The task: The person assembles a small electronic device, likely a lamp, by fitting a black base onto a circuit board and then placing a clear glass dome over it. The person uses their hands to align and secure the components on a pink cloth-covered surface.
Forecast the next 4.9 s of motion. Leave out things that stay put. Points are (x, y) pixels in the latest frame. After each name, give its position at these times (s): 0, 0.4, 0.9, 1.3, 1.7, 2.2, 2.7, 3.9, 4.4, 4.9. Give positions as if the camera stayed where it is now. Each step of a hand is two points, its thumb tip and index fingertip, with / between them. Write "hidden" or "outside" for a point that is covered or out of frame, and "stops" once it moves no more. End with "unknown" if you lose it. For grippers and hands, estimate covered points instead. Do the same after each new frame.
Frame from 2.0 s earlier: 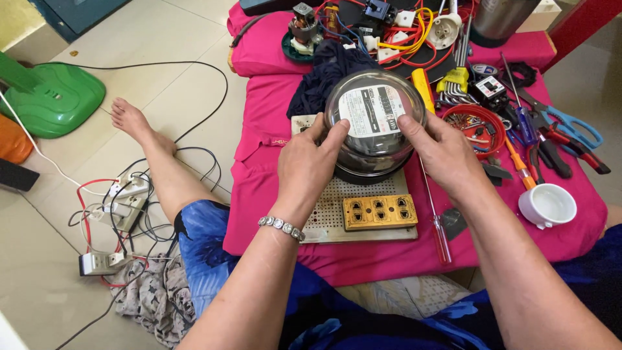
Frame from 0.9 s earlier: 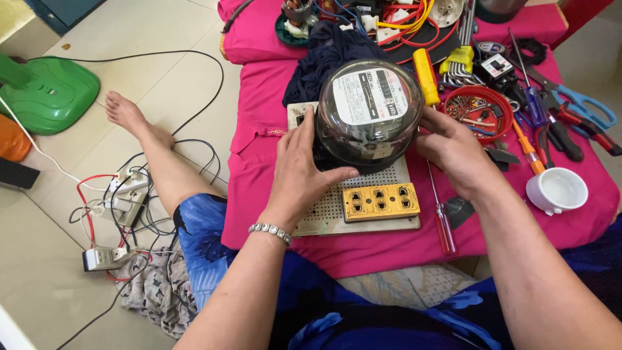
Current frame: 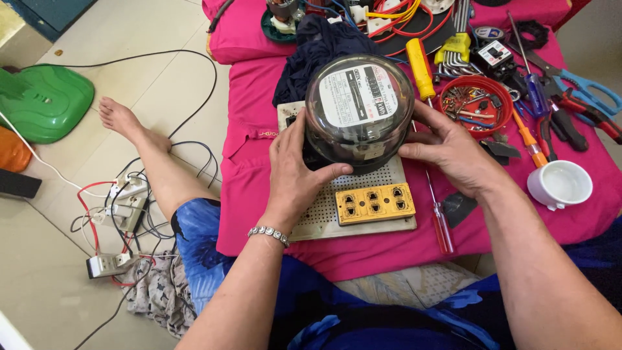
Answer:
clear glass dome cover: (360, 107) (362, 107) (359, 109) (363, 109) (363, 104) (360, 101) (362, 84) (479, 111) (501, 134) (508, 138)
black retaining ring: (358, 122) (360, 123) (357, 124) (359, 124) (357, 120) (356, 117) (356, 106) (445, 117) (470, 133) (478, 133)
left hand: (356, 170)/(303, 109) (361, 171)/(302, 109) (355, 175)/(302, 116) (354, 178)/(302, 109) (294, 125)/(288, 100) (293, 120)/(307, 118) (284, 109)/(297, 110) (385, 99)/(400, 117) (418, 110)/(427, 124) (419, 104)/(433, 125)
right hand: (395, 155)/(406, 100) (425, 93)/(411, 91) (401, 101)/(392, 100) (415, 106)/(404, 106) (424, 99)/(409, 101) (419, 102)/(409, 101) (433, 91)/(413, 80) (519, 74)/(493, 74) (529, 99)/(516, 131) (556, 99)/(514, 112)

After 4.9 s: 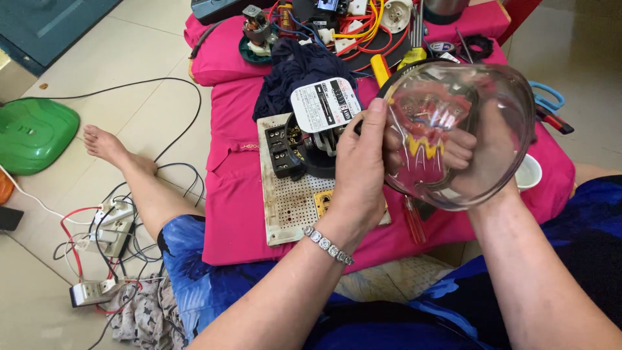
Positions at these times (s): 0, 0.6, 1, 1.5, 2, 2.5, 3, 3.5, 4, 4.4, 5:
clear glass dome cover: (456, 134) (428, 90) (439, 78) (455, 74) (445, 72) (448, 129) (413, 89) (409, 90) (403, 77) (409, 74) (415, 101)
black retaining ring: (431, 131) (415, 107) (423, 95) (428, 94) (425, 91) (425, 141) (399, 113) (392, 111) (391, 97) (394, 94) (397, 118)
left hand: (374, 106)/(389, 125) (337, 80)/(355, 107) (346, 79)/(366, 101) (368, 65)/(388, 85) (370, 89)/(386, 91) (354, 90)/(387, 105) (318, 85)/(331, 102) (311, 87)/(332, 100) (307, 86)/(313, 110) (312, 86)/(322, 105) (323, 87)/(334, 102)
right hand: (495, 100)/(463, 113) (498, 95)/(460, 106) (489, 91)/(466, 121) (475, 94)/(476, 132) (490, 85)/(490, 105) (474, 87)/(494, 130) (470, 71)/(431, 92) (461, 84)/(434, 77) (477, 74)/(458, 103) (490, 63)/(468, 107) (492, 43)/(423, 72)

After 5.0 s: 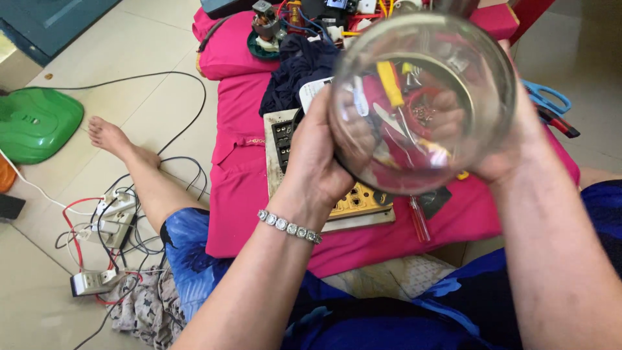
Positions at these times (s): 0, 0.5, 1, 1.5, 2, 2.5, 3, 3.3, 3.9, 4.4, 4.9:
clear glass dome cover: (422, 102) (423, 127) (423, 74) (360, 70) (367, 75) (374, 75) (413, 91) (428, 94) (431, 96) (407, 96) (432, 118)
black retaining ring: (403, 119) (397, 144) (406, 95) (350, 92) (355, 94) (360, 95) (369, 102) (383, 105) (401, 110) (361, 110) (406, 97)
left hand: (329, 87)/(341, 102) (334, 73)/(370, 97) (335, 107)/(342, 95) (284, 99)/(288, 91) (292, 104)/(300, 88) (303, 104)/(305, 81) (351, 112)/(346, 85) (367, 112)/(361, 90) (365, 122)/(362, 102) (345, 101)/(356, 97) (420, 141)/(419, 123)
right hand: (500, 46)/(430, 73) (446, 83)/(436, 107) (460, 73)/(447, 74) (404, 66)/(404, 80) (410, 71)/(412, 93) (415, 73)/(418, 98) (437, 88)/(418, 86) (459, 100)/(451, 116) (458, 100)/(463, 115) (429, 97)/(394, 90) (501, 74)/(427, 93)

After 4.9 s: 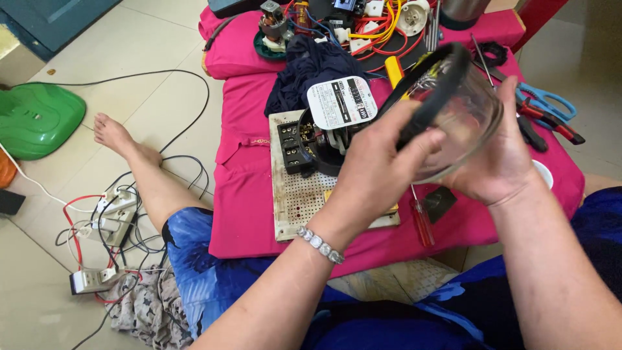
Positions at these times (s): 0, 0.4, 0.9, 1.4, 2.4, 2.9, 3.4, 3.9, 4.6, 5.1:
clear glass dome cover: (445, 119) (449, 130) (465, 127) (480, 126) (451, 123) (455, 122) (452, 122) (466, 117) (457, 127) (445, 141)
black retaining ring: (420, 97) (448, 108) (444, 84) (380, 56) (453, 112) (457, 114) (450, 112) (467, 105) (360, 58) (331, 66)
left hand: (435, 141)/(433, 123) (470, 152)/(474, 127) (444, 115)/(442, 86) (295, 40)/(313, 21) (360, 111)/(363, 85) (363, 113)/(369, 85) (362, 112)/(366, 88) (436, 126)/(431, 70) (313, 73)/(331, 70) (261, 88)/(275, 79)
right hand: (516, 77)/(440, 94) (498, 95)/(446, 91) (516, 95)/(452, 85) (529, 102)/(454, 86) (493, 103)/(421, 85) (499, 103)/(427, 85) (494, 102)/(426, 85) (500, 101)/(431, 86) (534, 95)/(453, 88) (485, 92)/(457, 93)

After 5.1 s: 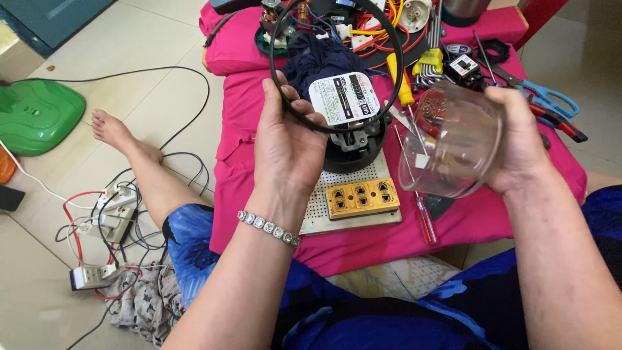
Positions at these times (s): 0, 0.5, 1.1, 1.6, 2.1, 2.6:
clear glass dome cover: (452, 139) (435, 144) (443, 133) (466, 127) (456, 136) (460, 138)
black retaining ring: (336, 61) (310, 61) (302, 63) (296, 65) (298, 70) (294, 72)
left hand: (264, 84)/(278, 74) (242, 89)/(255, 82) (233, 89)/(249, 81) (228, 89)/(243, 79) (232, 91)/(246, 83) (225, 97)/(240, 91)
right hand: (494, 88)/(464, 90) (457, 98)/(447, 107) (449, 91)/(480, 74) (474, 86)/(522, 62) (430, 114)/(474, 65) (413, 122)/(456, 85)

